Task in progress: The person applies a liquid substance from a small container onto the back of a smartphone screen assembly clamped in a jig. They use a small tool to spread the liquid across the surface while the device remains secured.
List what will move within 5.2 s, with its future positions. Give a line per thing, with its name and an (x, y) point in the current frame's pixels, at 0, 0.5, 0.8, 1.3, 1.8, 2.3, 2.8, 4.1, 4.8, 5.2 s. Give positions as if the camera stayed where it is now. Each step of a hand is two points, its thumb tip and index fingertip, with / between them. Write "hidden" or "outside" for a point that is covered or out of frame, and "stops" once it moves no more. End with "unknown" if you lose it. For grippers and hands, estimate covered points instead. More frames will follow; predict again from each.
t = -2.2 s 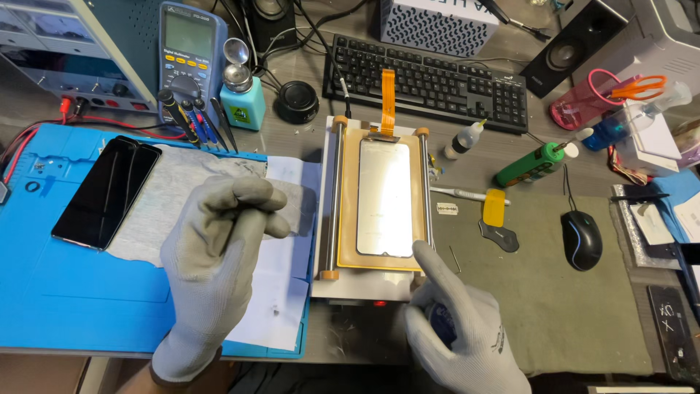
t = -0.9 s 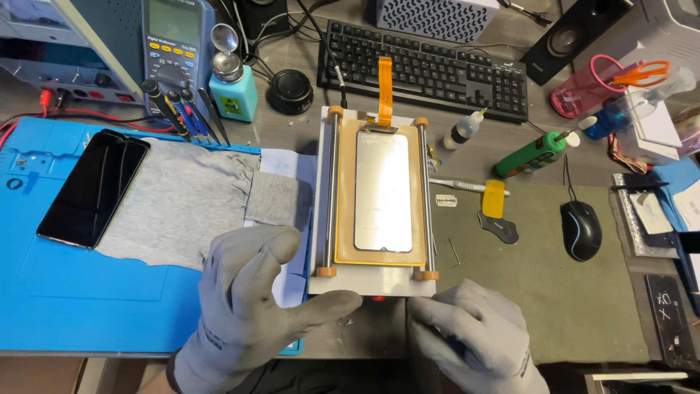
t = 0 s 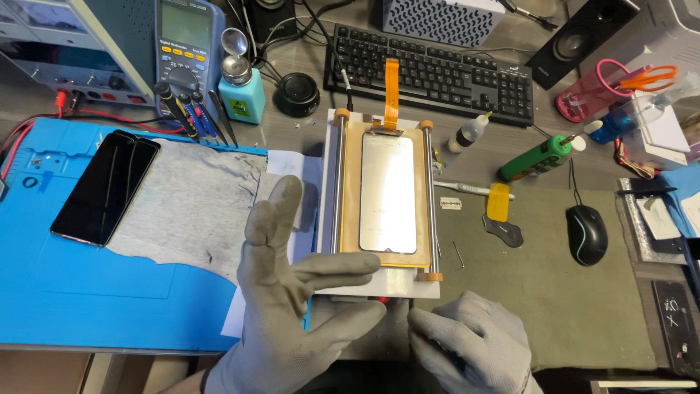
left hand: (378, 312)/(265, 203) (354, 272)/(304, 200) (320, 244)/(304, 223) (324, 236)/(337, 230) (336, 259)/(344, 239) (332, 260)/(340, 242) (333, 266)/(348, 243) (335, 266)/(348, 245) (326, 291)/(340, 275) (343, 300)/(345, 284)
right hand: (415, 321)/(413, 317) (424, 317)/(420, 312) (423, 310)/(424, 308) (439, 282)/(430, 276) (448, 271)/(440, 263) (450, 267)/(441, 261) (457, 263)/(449, 259) (456, 259)/(448, 256) (460, 257)/(449, 255) (452, 247)/(442, 243)

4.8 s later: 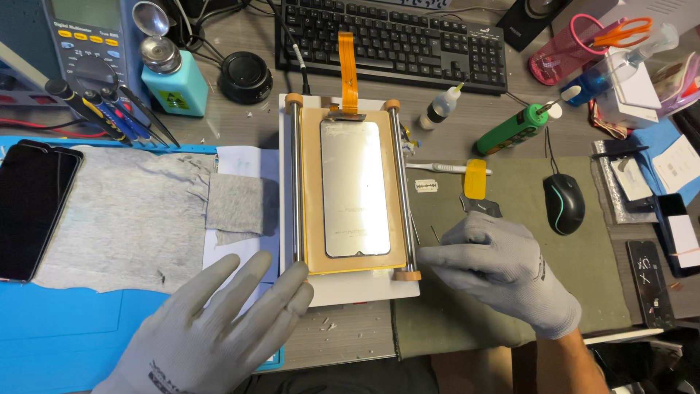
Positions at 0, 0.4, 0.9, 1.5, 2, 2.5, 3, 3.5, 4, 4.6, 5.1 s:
left hand: (287, 313)/(301, 294) (306, 325)/(308, 305) (316, 323)/(314, 314) (324, 316)/(337, 311) (319, 330)/(327, 307) (312, 327)/(320, 311) (330, 320)/(347, 299) (319, 325)/(315, 310) (316, 320)/(329, 297) (310, 322)/(342, 294) (295, 331)/(317, 307)
right hand: (434, 255)/(423, 256) (426, 244)/(414, 242) (454, 231)/(420, 234) (463, 218)/(423, 219) (453, 214)/(416, 216) (438, 215)/(415, 220) (440, 194)/(420, 198) (438, 211)/(413, 215) (433, 204)/(418, 210) (426, 203)/(441, 209) (436, 215)/(415, 218)

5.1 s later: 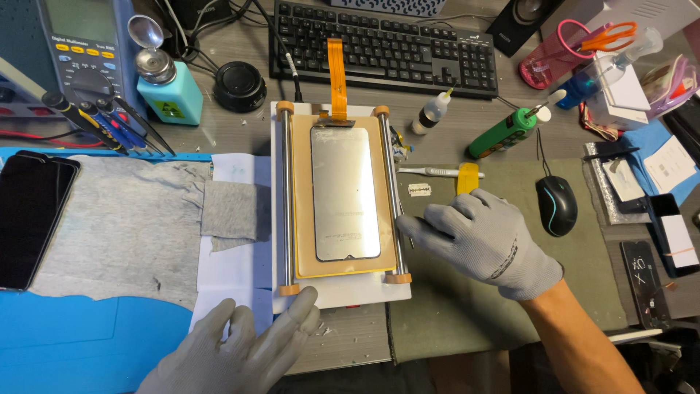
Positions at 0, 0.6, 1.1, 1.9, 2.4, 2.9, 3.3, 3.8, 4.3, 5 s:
left hand: (285, 334)/(307, 310) (295, 331)/(329, 300) (283, 331)/(321, 302) (286, 335)/(323, 302) (289, 333)/(326, 303) (275, 338)/(302, 307) (277, 335)/(312, 301) (286, 311)/(324, 288) (298, 325)/(316, 292) (274, 331)/(303, 307)
right hand: (425, 217)/(404, 221) (418, 199)/(413, 203) (409, 210)/(423, 211) (407, 202)/(423, 204) (410, 202)/(435, 207) (416, 208)/(398, 216) (415, 203)/(400, 209) (415, 195)/(413, 201) (425, 209)/(412, 215) (420, 209)/(398, 218)

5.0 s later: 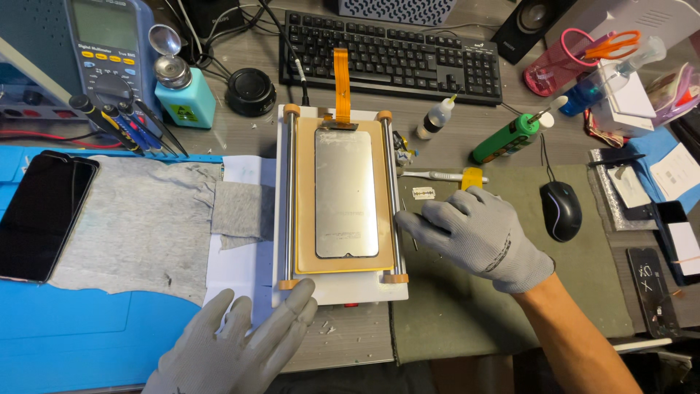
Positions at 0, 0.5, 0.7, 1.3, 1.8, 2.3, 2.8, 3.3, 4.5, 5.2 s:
small blue and white wire spool: hidden hidden hidden (432, 211) (438, 195) (434, 174) (427, 175) (424, 186) (429, 172) (432, 177)
left hand: (280, 325)/(308, 302) (281, 336)/(300, 312) (276, 339)/(297, 313) (278, 338)/(295, 314) (280, 334)/(290, 314) (276, 328)/(280, 310) (252, 358)/(269, 317) (248, 360)/(251, 337) (265, 329)/(266, 302) (249, 325)/(262, 295)
right hand: (424, 210)/(402, 218) (415, 212)/(394, 220) (420, 214)/(391, 221) (402, 226)/(410, 220) (431, 219)/(426, 209) (417, 174)/(412, 169) (405, 171)/(403, 169) (403, 182)/(401, 180) (412, 169)/(412, 167) (416, 172)/(413, 170)

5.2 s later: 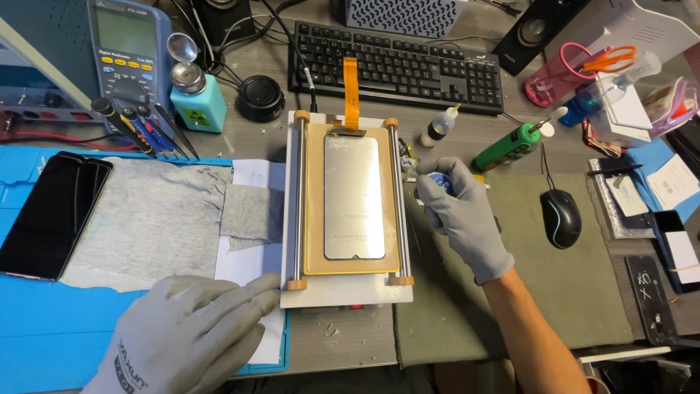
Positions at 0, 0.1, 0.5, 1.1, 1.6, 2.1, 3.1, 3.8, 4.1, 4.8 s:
small blue and white wire spool: (439, 184) (438, 187) (430, 198) (430, 202) (441, 197) (451, 192) (459, 186) (462, 188) (460, 193) (437, 209)
left hand: (262, 324)/(276, 294) (255, 320)/(272, 290) (223, 327)/(239, 297) (210, 317)/(230, 287) (235, 310)/(249, 281) (255, 295)/(266, 270) (269, 278)/(286, 260) (274, 275)/(288, 255) (260, 277)/(279, 251) (215, 271)/(236, 248)
right hand: (423, 179)/(420, 177) (424, 184)/(423, 178) (412, 192)/(409, 187) (411, 193)/(413, 191) (425, 191)/(426, 185) (435, 184)/(438, 181) (446, 179)/(449, 174) (450, 178)/(450, 176) (446, 184)/(447, 182) (423, 204)/(424, 199)

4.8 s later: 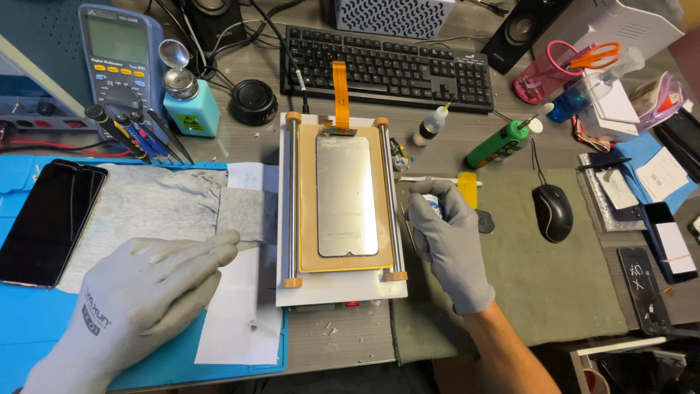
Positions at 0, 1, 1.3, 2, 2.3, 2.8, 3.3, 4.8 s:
small blue and white wire spool: (430, 206) (423, 210) (433, 208) (453, 208) (464, 214) (478, 226) (478, 244) (435, 255)
left hand: (212, 272)/(232, 249) (204, 249)/(220, 221) (230, 235)/(237, 212) (259, 228)/(269, 205) (264, 229)/(275, 210) (270, 228)/(288, 205) (279, 222)/(297, 202) (281, 229)/(299, 207)
right hand: (416, 200)/(417, 195) (403, 202)/(406, 203) (418, 201)/(419, 198) (437, 200)/(436, 197) (447, 205)/(449, 202) (462, 214)/(466, 213) (469, 229)/(465, 223) (443, 256)/(431, 234)

